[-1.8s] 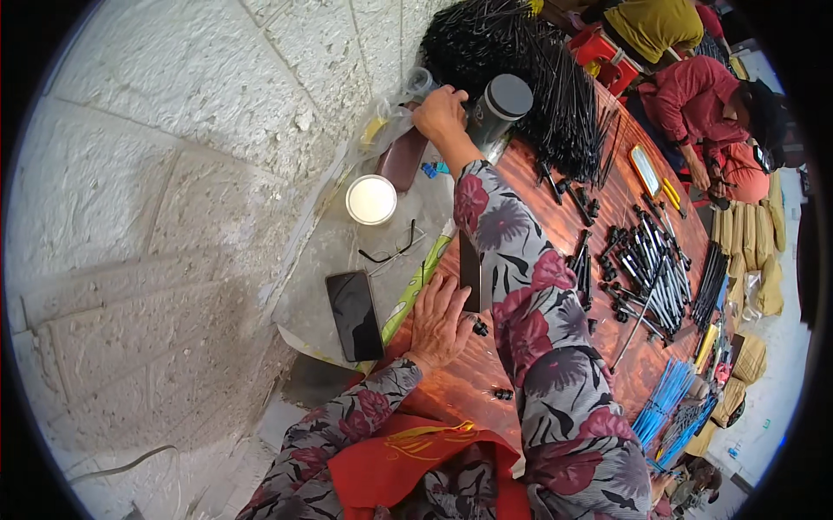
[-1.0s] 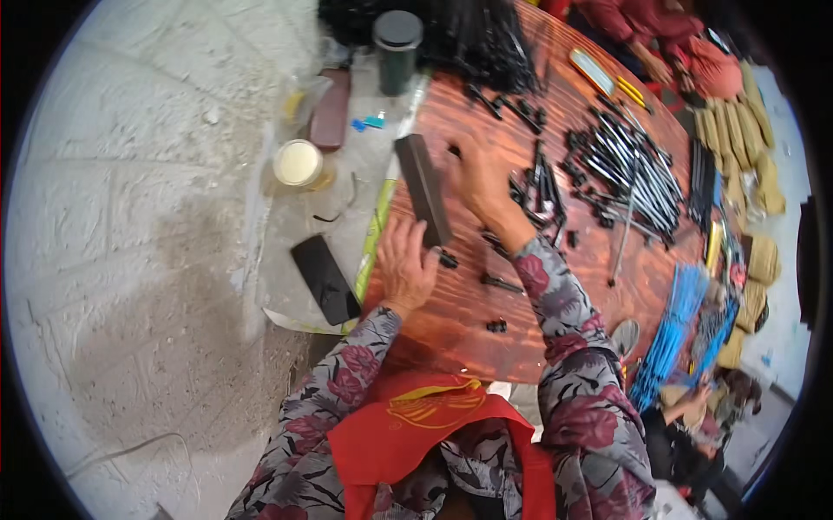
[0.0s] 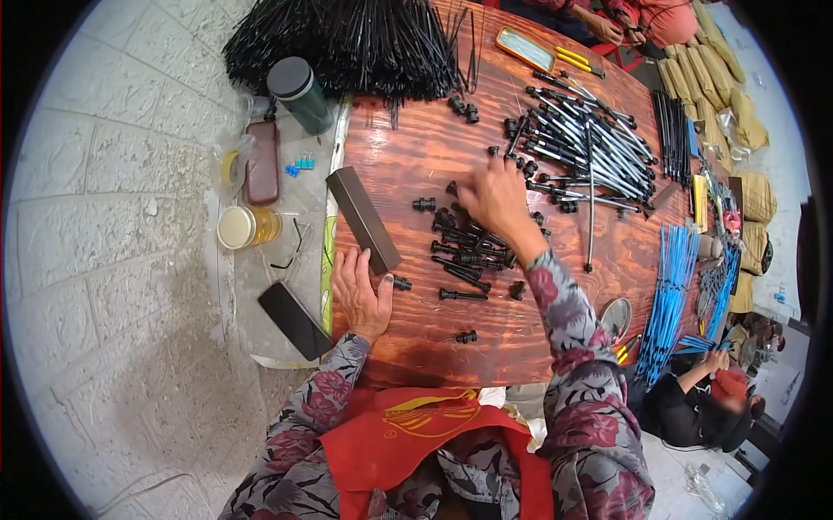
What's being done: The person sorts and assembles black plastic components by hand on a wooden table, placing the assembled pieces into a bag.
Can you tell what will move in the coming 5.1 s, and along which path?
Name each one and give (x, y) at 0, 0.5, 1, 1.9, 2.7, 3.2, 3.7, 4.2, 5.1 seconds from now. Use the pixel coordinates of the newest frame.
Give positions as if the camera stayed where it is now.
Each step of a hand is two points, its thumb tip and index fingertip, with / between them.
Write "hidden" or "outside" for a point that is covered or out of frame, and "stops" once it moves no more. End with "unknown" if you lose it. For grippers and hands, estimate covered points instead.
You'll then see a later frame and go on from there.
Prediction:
pile of black plastic parts: (471, 243) (484, 245) (494, 247) (502, 258) (521, 278) (520, 282) (519, 310) (505, 289) (534, 285)
silver rods with black ends: (586, 198) (586, 198) (586, 198) (586, 198) (564, 200) (570, 186) hidden hidden hidden
left hand: (386, 279)/(363, 252) (407, 257)/(380, 225) (458, 207)/(444, 174) (466, 229)/(457, 199) (472, 252)/(465, 222) (478, 234)/(470, 201) (466, 262)/(466, 234) (391, 282)/(390, 261) (484, 321)/(491, 275)
right hand: (466, 182)/(471, 168) (480, 196)/(483, 190) (493, 124)/(499, 114) (500, 174)/(504, 165) (567, 211)/(567, 206) (545, 232)/(554, 221) (518, 300)/(532, 282) (435, 331)/(427, 318) (548, 268)/(562, 251)

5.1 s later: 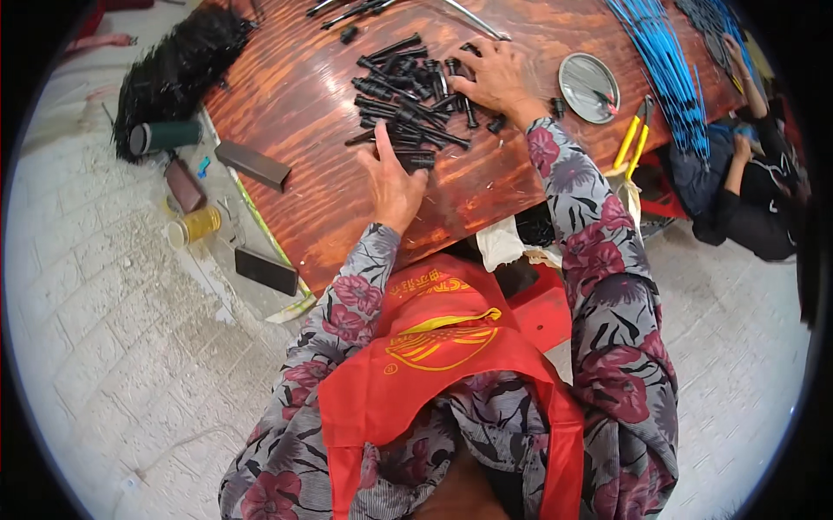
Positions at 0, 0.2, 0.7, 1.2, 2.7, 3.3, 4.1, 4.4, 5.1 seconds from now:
pile of black plastic parts: (409, 100) (414, 98) (527, 169) (561, 222) (561, 222) (561, 222) (561, 222) (561, 222) hidden
small bunch of black plastic parts: hidden hidden (401, 73) (401, 73) (493, 142) hidden hidden hidden hidden
white woven sack: (540, 231) (540, 231) (540, 231) (540, 231) (540, 231) (540, 231) (569, 216) (561, 221) (576, 231)
left hand: (420, 172)/(379, 125) (433, 162)/(412, 111) (512, 202)/(534, 161) (528, 204)/(547, 181) (476, 122)/(466, 97) (568, 201)/(580, 177) (541, 163)/(604, 148) (359, 273)/(471, 220) (111, 458)/(104, 431)
right hand: (454, 79)/(456, 54) (464, 97)/(465, 75) (552, 173)/(555, 155) (579, 191)/(584, 173) (490, 122)/(486, 103) (599, 174)/(604, 162) (582, 226)/(593, 214) (536, 261)/(544, 237) (505, 248)/(503, 233)

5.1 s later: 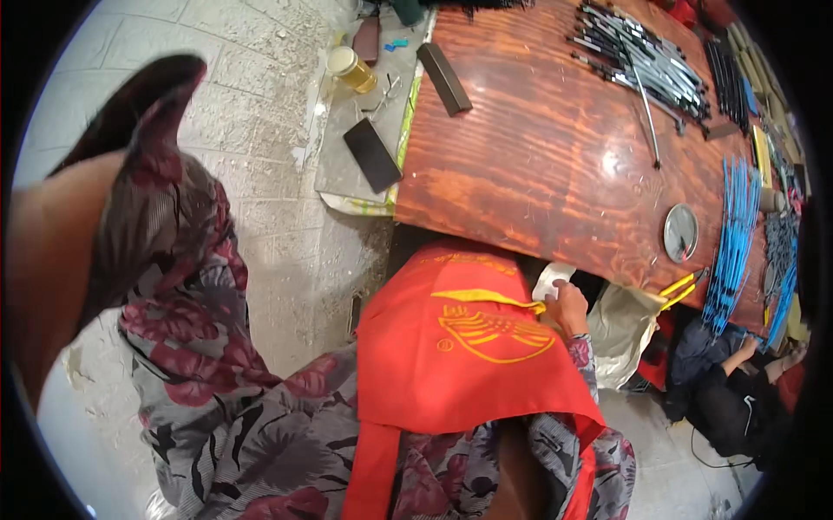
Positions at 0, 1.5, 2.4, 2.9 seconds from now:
left hand: (167, 54)/(245, 13) (356, 165)/(348, 151) unknown
right hand: (548, 296)/(553, 285) (379, 18)/(388, 17) stops

